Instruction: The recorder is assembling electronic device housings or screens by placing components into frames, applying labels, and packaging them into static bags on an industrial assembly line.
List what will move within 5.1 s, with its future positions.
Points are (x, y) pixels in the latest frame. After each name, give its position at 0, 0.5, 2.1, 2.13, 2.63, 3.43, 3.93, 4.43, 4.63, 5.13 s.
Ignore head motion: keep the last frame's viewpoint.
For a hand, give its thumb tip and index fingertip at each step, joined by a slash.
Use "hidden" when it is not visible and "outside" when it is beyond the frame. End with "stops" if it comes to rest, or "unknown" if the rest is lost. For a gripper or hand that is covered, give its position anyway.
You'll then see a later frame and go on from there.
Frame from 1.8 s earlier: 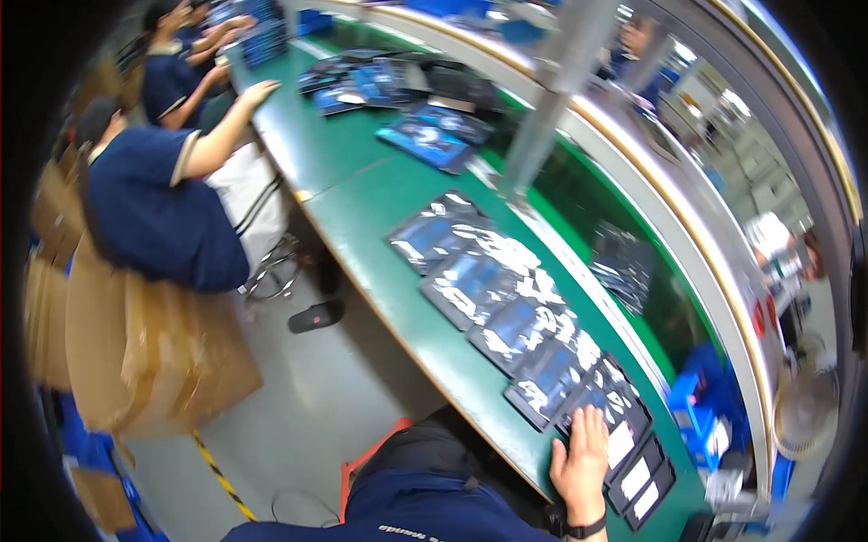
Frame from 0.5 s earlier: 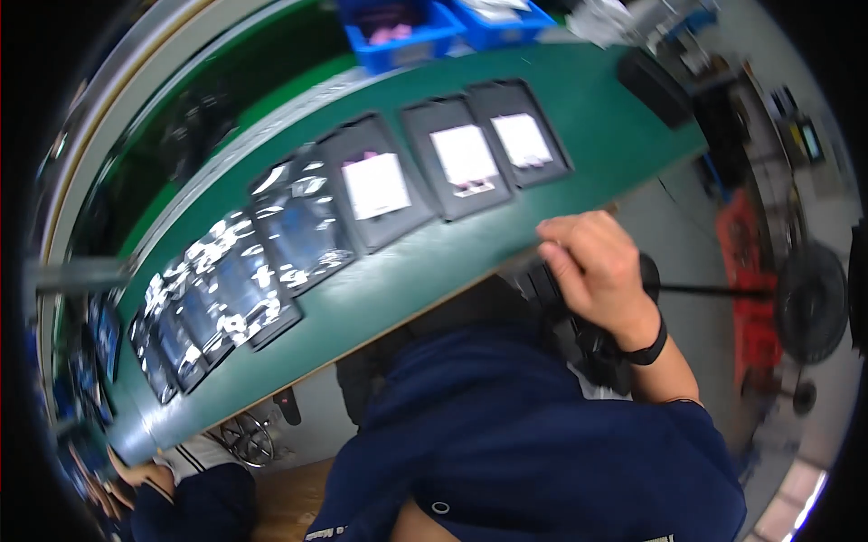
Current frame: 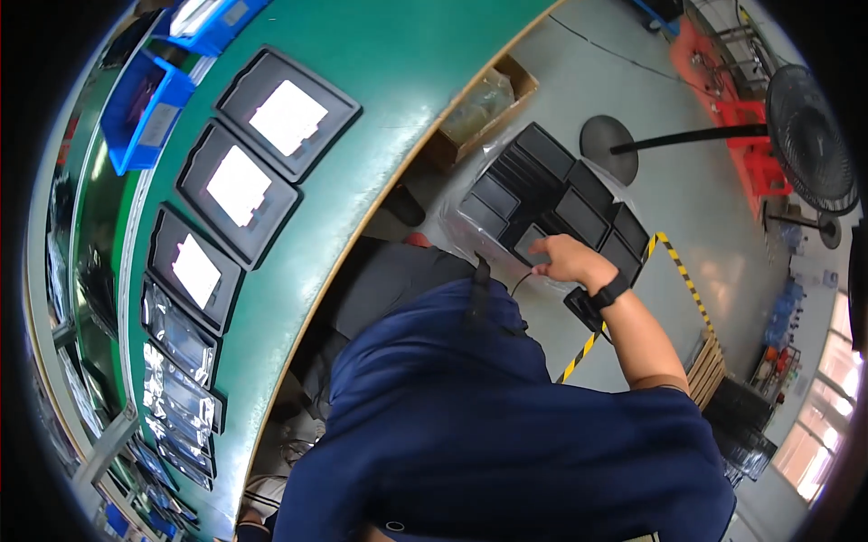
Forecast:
black tray with bagged screen: (178, 423) (178, 423) (178, 423) (178, 423) (178, 423) (178, 423) (178, 423) (178, 423) (178, 423) (186, 483)
black tray with bagged screen: (183, 389) (183, 389) (183, 389) (183, 389) (183, 389) (183, 389) (183, 389) (183, 389) (183, 389) (185, 471)
black tray with bagged screen: (180, 333) (180, 333) (180, 333) (180, 333) (180, 333) (180, 333) (180, 333) (180, 333) (180, 333) (175, 429)
black plastic tray: (194, 270) (194, 270) (194, 270) (194, 270) (194, 270) (194, 270) (194, 270) (194, 270) (198, 258) (176, 385)
black plastic tray: (237, 191) (237, 191) (237, 191) (237, 191) (237, 191) (237, 191) (237, 191) (237, 191) (238, 191) (183, 338)
screen in anti-static bag: hidden hidden hidden hidden hidden hidden (102, 396) (193, 262) (203, 250) (175, 384)
screen in anti-static bag: hidden hidden hidden hidden hidden hidden (99, 306) (203, 194) (226, 192) (177, 340)
left hand: (209, 494)/(201, 484) (184, 505)/(173, 498) (371, 465)/(366, 467) (375, 462)/(371, 464) (272, 462)/(270, 441) (114, 323)/(100, 303) (123, 424)/(108, 411) (231, 288)/(196, 262) (272, 253)/(205, 241) (219, 384)/(180, 372)
right hand: (539, 272)/(537, 251) (529, 322)/(507, 316) (564, 382)/(571, 385) (562, 382)/(569, 384) (470, 189)/(456, 157) (111, 283)/(91, 283) (115, 312)/(116, 317) (240, 177)/(197, 186) (289, 250)/(238, 201) (239, 389)/(188, 357)

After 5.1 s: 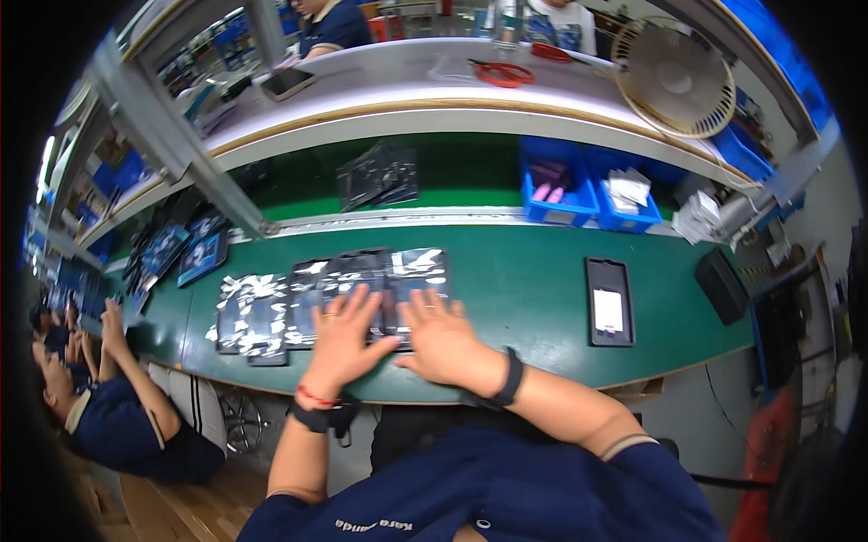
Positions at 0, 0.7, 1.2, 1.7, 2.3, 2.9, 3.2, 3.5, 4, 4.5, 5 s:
black tray with bagged screen: (235, 314) (199, 318) (199, 318) (199, 318) hidden hidden hidden hidden hidden hidden hidden
black tray with bagged screen: (267, 318) (211, 322) (211, 322) (211, 322) (211, 322) (211, 322) (211, 322) (211, 322) (211, 322) hidden hidden
black tray with bagged screen: (313, 301) (245, 305) stops
black plastic tray: (362, 295) (290, 298) stops
black plastic tray: (420, 295) (371, 298) (371, 298) (371, 298) (363, 292) (304, 293) (312, 295) stops
black plastic tray: (609, 301) (542, 297) (386, 299) (453, 298) (430, 296) (355, 295) (366, 295) stops
screen in anti-static bag: (362, 294) (290, 298) stops
screen in anti-static bag: (420, 291) (369, 298) (369, 298) (369, 298) (363, 292) (304, 293) (312, 295) stops
screen in anti-static bag: hidden hidden hidden (366, 183) (429, 296) (351, 297) (365, 297) stops
stack of black trays: (722, 285) (722, 285) (722, 285) (722, 285) (722, 285) (718, 280) (706, 285) (674, 291) (604, 295) (668, 299) (668, 299)
left hand: (394, 342)/(375, 296) (723, 479)/(816, 319) (339, 453)/(367, 422) (472, 363)/(473, 328) (433, 370)/(428, 317) (344, 352)/(335, 308) (400, 340)/(399, 294) (587, 339)/(583, 327) (617, 307)/(616, 309) (567, 306)/(547, 301) (527, 301)/(518, 314)
right hand: (403, 363)/(404, 304) (537, 315)/(560, 283) (385, 221)/(370, 188) (376, 198)/(362, 197) (432, 366)/(425, 321) (717, 258)/(728, 259) (734, 295)/(737, 300) (671, 317)/(700, 311) (624, 317)/(635, 332) (673, 307)/(680, 308) (541, 296)/(554, 309)

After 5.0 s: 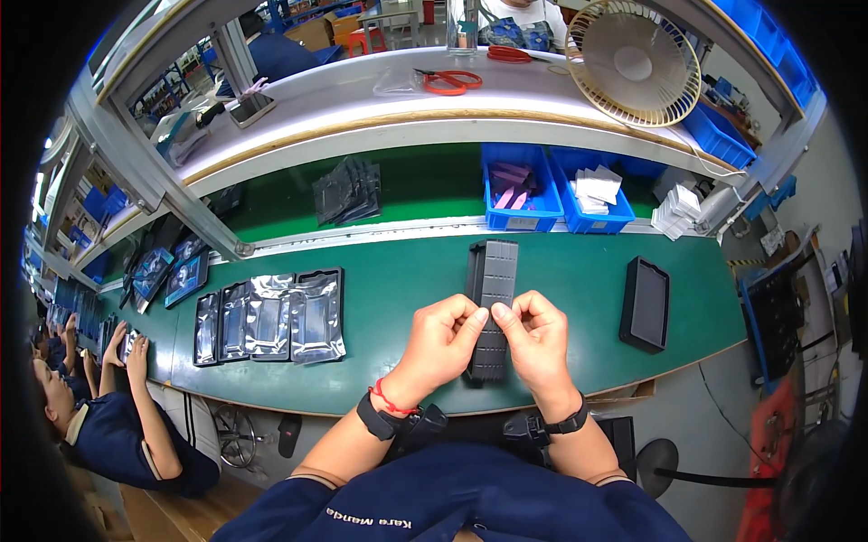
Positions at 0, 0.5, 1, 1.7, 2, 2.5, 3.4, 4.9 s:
stack of black trays: (646, 304) (646, 304) (646, 304) (646, 304) (646, 304) (646, 304) (646, 304) (660, 286)
black plastic tray: (476, 305) (384, 298) stops
black plastic tray: hidden hidden hidden (519, 316) (493, 314) (493, 314) (464, 315) (387, 319)
black plastic tray: hidden hidden hidden hidden (545, 318) (536, 329) (515, 322) (448, 313)
black plastic tray: hidden hidden hidden hidden hidden (579, 319) (506, 317) (506, 317)
black plastic tray: hidden hidden hidden hidden hidden (602, 318) (639, 318) (620, 310)
left hand: (483, 313)/(475, 326) (484, 303)/(462, 320) (492, 311)/(469, 318) (526, 297)/(505, 325) (556, 301)/(533, 320) (593, 306)/(574, 326) (517, 349)/(508, 294) (619, 330)/(614, 299)
right hand: (497, 308)/(512, 320) (526, 311)/(532, 326) (583, 307)/(584, 321) (575, 308)/(573, 322) (576, 308)/(573, 323) (607, 309)/(600, 322) (633, 327)/(658, 306) (650, 316)/(667, 315)

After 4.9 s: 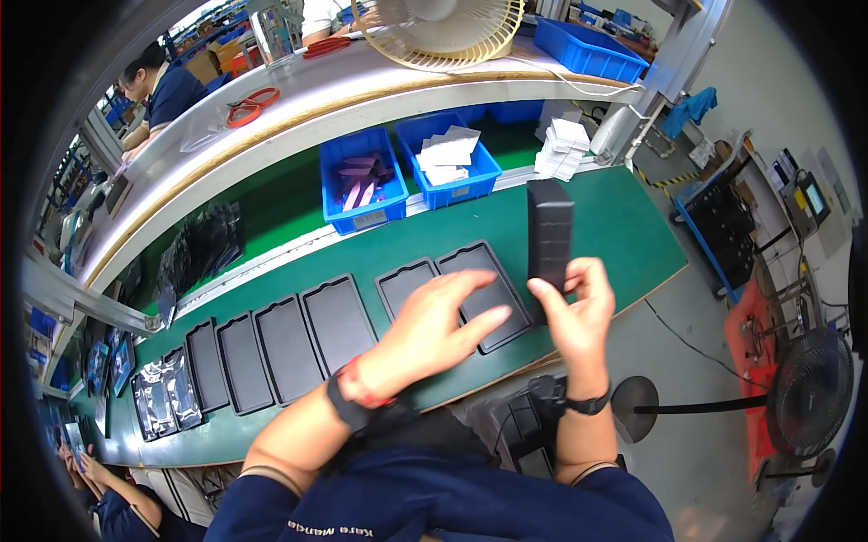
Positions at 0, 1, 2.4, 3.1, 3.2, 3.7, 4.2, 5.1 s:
stack of black trays: (549, 244) (603, 227) stops
black plastic tray: (484, 295) (484, 295) (442, 298) (420, 303) stops
black plastic tray: hidden (520, 260) (496, 281) (478, 285) stops
bunch of pink adhesive strip sheets: hidden hidden hidden (393, 193) (393, 193) (392, 192) (394, 186) (269, 332)
left hand: (494, 314)/(483, 279) (536, 254)/(525, 269) (495, 358)/(500, 315) (356, 380)/(351, 366) (349, 378)/(345, 367) (353, 378)/(349, 369) (349, 378)/(346, 373) (235, 360)/(249, 333)
right hand: (542, 282)/(563, 277) (543, 272)/(545, 279) (575, 275)/(582, 243) (373, 166)/(383, 154) (372, 161)/(380, 147) (390, 200)/(382, 186) (394, 199)/(380, 181) (247, 331)/(255, 327)

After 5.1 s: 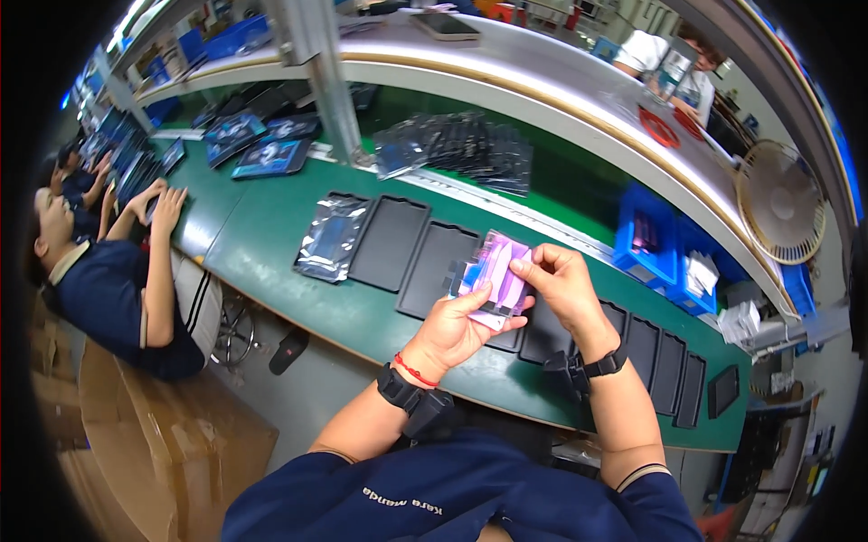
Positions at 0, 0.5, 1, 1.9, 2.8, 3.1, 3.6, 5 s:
bunch of pink adhesive strip sheets: (496, 276) (354, 277) (383, 275) (494, 290) (548, 314) (535, 332) (589, 330) (620, 333)
pink adhesive strip sheet: hidden hidden (454, 276) (430, 281) stops
left hand: (485, 282)/(509, 270) (358, 288)/(361, 263) (387, 281)/(388, 261) (485, 294)/(494, 277) (522, 302)/(541, 305) (538, 324)/(551, 319) (555, 324)/(586, 322) (628, 350)/(630, 338)
right hand: (511, 268)/(520, 272) (397, 228)/(420, 208) (464, 261)/(472, 243) (555, 295)/(557, 285) (579, 292)/(576, 284) (542, 320)/(538, 300) (604, 329)/(599, 315) (647, 351)/(650, 351)

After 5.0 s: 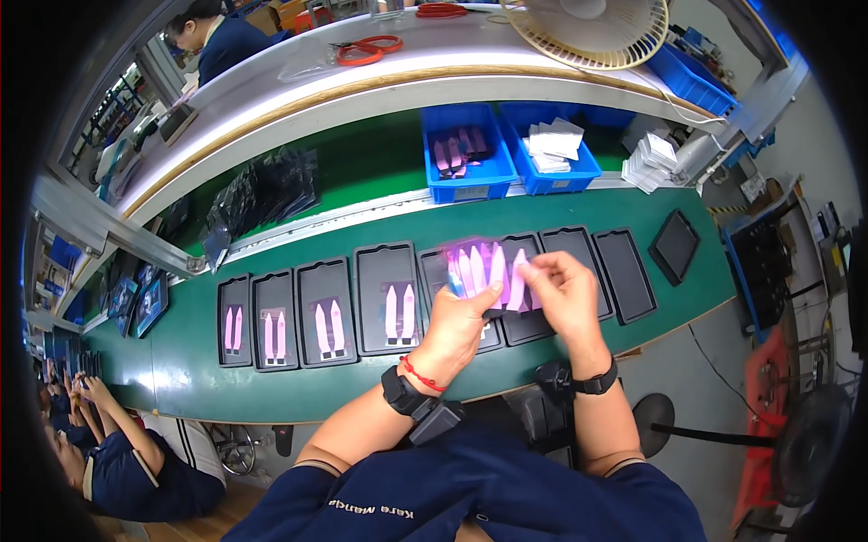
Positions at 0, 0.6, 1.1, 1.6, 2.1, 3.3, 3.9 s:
bunch of pink adhesive strip sheets: (473, 271) (523, 263) (460, 141) (475, 148) (450, 146) hidden hidden
bunch of white cards: hidden (554, 141) (554, 141) (561, 138) (501, 208) (225, 361) (246, 339)
left hand: (496, 283)/(496, 267) (533, 272)/(531, 265) (474, 157)/(444, 131) (480, 161)/(454, 124) (496, 209)/(508, 204) (229, 362)/(222, 353) (246, 339)/(253, 327)
right hand: (528, 268)/(536, 262) (575, 268)/(578, 267) (608, 243)/(633, 221) (549, 144)/(586, 128) (505, 205)/(518, 157) (236, 325)/(245, 314) (276, 319)/(282, 315)

